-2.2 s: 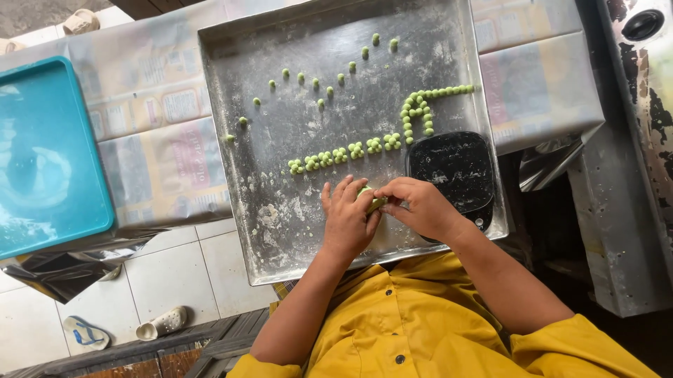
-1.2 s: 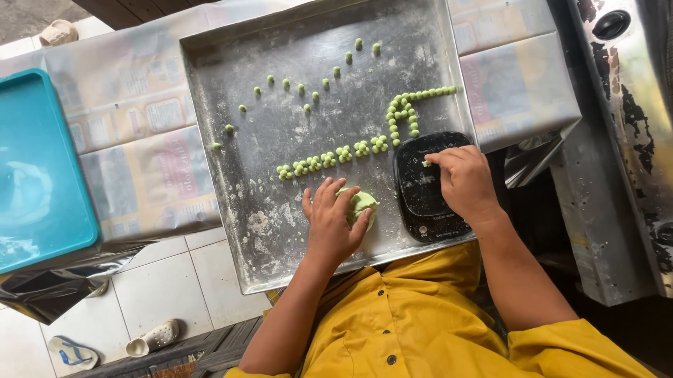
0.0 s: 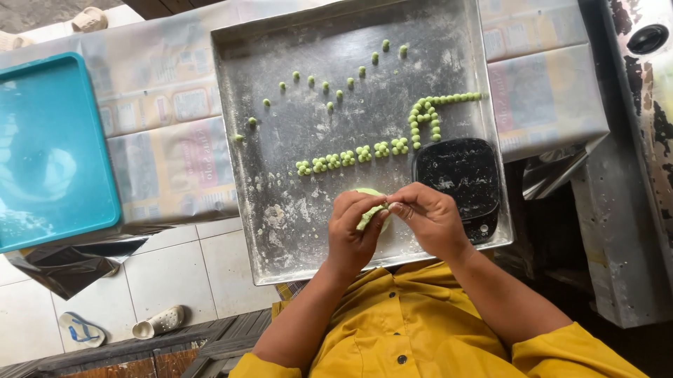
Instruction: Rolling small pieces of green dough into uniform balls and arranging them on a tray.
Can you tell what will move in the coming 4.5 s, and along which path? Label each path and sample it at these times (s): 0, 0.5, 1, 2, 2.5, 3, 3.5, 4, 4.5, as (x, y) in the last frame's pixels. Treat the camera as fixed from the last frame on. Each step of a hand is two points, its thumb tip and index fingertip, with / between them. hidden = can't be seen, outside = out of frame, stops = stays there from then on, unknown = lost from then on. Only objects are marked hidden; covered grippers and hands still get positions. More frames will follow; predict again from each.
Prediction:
small green dough ball: (385, 205) (380, 199) (379, 212) (375, 225) (374, 227) (372, 229) (371, 231) (373, 229) (376, 228)
left hand: (388, 211)/(384, 198) (377, 204)/(380, 200) (375, 209)/(379, 202) (342, 179)/(395, 161) (334, 193)/(377, 166) (370, 201)/(385, 163) (335, 175)/(394, 156) (325, 175)/(395, 164) (331, 172)/(395, 152)
right hand: (391, 205)/(387, 202) (385, 206)/(380, 204) (384, 212)/(380, 210) (356, 241)/(351, 200) (344, 338)/(319, 259) (341, 269)/(364, 177) (414, 246)/(390, 157) (341, 261)/(340, 187) (408, 225)/(386, 135)

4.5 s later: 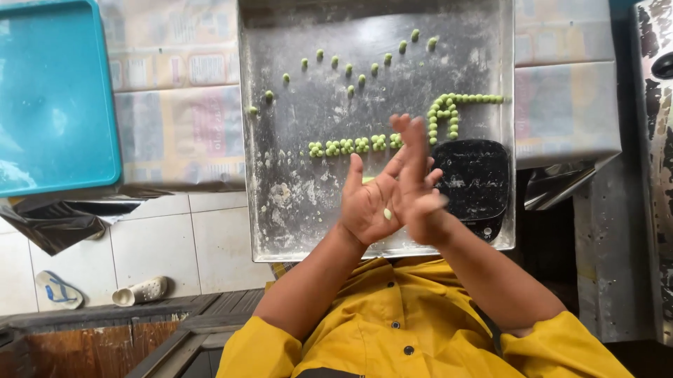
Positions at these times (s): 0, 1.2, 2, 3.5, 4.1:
small green dough ball: (387, 213) hidden (381, 208) (448, 54) (452, 55)
left hand: (349, 152)/(417, 140) (355, 163)/(420, 154) (342, 150)/(411, 143) (393, 191)/(409, 188) (383, 218)/(387, 177)
right hand: (431, 209)/(417, 116) (346, 238)/(352, 156) (393, 206)/(386, 195) (452, 62)/(452, 48) (390, 206)/(392, 181)

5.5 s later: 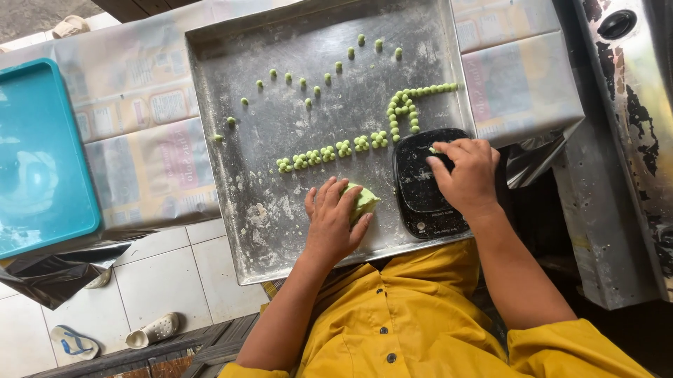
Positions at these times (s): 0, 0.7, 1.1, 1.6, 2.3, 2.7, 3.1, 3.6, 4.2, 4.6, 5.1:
small green dough ball: (433, 150) (357, 202) (357, 203) (344, 227) hidden hidden hidden hidden hidden (348, 218) (347, 210)
left hand: (372, 216)/(359, 189) (357, 203)/(355, 195) (351, 205)/(345, 187) (302, 188)/(362, 163) (287, 197)/(341, 155) (289, 195)/(339, 156) (295, 196)/(347, 166) (286, 182)/(347, 154) (303, 179)/(372, 161) (303, 175)/(366, 155) (311, 175)/(374, 161)
right hand: (439, 155)/(435, 150) (367, 203)/(363, 190) (362, 205)/(355, 198) (352, 244)/(337, 183) (329, 329)/(301, 263) (292, 248)/(332, 187) (318, 282)/(317, 214) (314, 268)/(311, 194) (314, 267)/(304, 187) (345, 220)/(340, 149) (353, 214)/(343, 203)

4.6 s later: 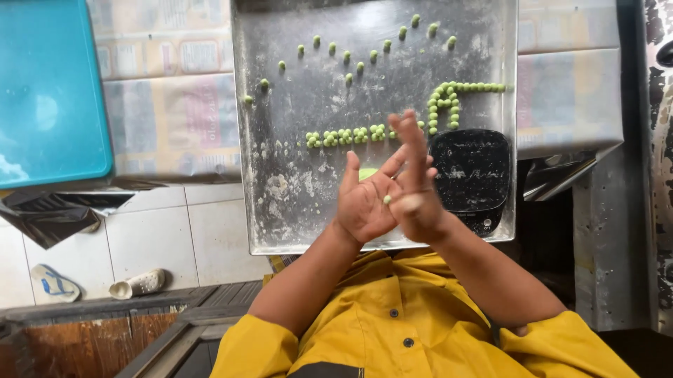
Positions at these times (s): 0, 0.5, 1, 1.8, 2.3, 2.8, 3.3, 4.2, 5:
small green dough ball: (387, 198) (385, 190) (485, 59) (474, 45) stops
left hand: (344, 146)/(416, 137) (350, 147)/(417, 144) (364, 154)/(415, 162) (371, 159)/(408, 166) (372, 161)/(407, 166) (369, 160)/(408, 164) (397, 211)/(400, 165) (398, 191)/(399, 177) (403, 187)/(408, 180)
right hand: (395, 199)/(401, 124) (391, 195)/(383, 182) (477, 66)/(482, 58) (484, 53)/(477, 46) (480, 52)/(480, 50) (503, 34)/(490, 35) (397, 192)/(401, 173) (408, 183)/(402, 176) (406, 180)/(409, 178)

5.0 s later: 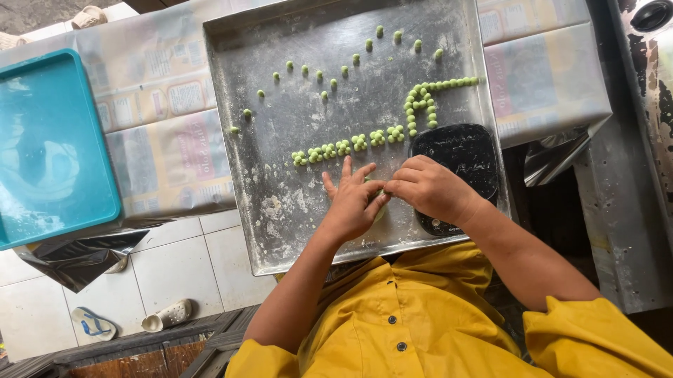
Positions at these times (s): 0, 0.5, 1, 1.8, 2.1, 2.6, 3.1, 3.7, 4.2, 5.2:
small green dough ball: hidden (402, 183) (439, 153) hidden hidden hidden hidden hidden hidden hidden
left hand: (387, 197)/(391, 189) (393, 197)/(392, 188) (390, 201)/(383, 177) (318, 180)/(371, 151) (311, 222)/(352, 173) (302, 233)/(332, 171) (317, 169)/(360, 128) (327, 179)/(375, 152) (312, 175)/(369, 148) (356, 169)/(397, 171)
right hand: (387, 190)/(390, 189) (408, 182)/(410, 178) (448, 158)/(439, 151) (332, 257)/(334, 183) (327, 335)/(296, 273) (329, 274)/(320, 192) (333, 216)/(343, 176) (335, 248)/(337, 168) (339, 279)/(332, 206) (325, 233)/(342, 158)

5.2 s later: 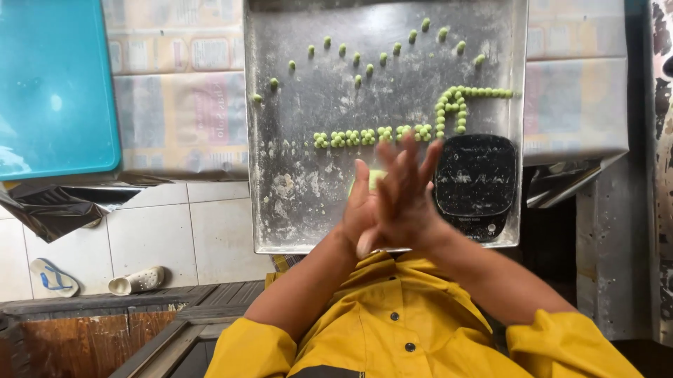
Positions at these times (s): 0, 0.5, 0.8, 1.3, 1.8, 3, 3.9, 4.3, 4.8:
small green dough ball: hidden (389, 221) (389, 213) (388, 202) hidden hidden (523, 75) (497, 77) (495, 74)
left hand: (384, 158)/(427, 167) (361, 158)/(428, 154) (350, 157)/(413, 150) (349, 156)/(419, 149) (354, 148)/(421, 136) (344, 156)/(411, 148) (369, 167)/(406, 166) (380, 171)/(406, 168) (380, 170)/(403, 167)
right hand: (350, 217)/(388, 142) (392, 239)/(389, 156) (349, 259)/(359, 181) (465, 201)/(438, 118) (345, 251)/(350, 172) (384, 213)/(382, 200) (519, 80)/(523, 69) (501, 81)/(503, 73) (496, 80)/(500, 68)

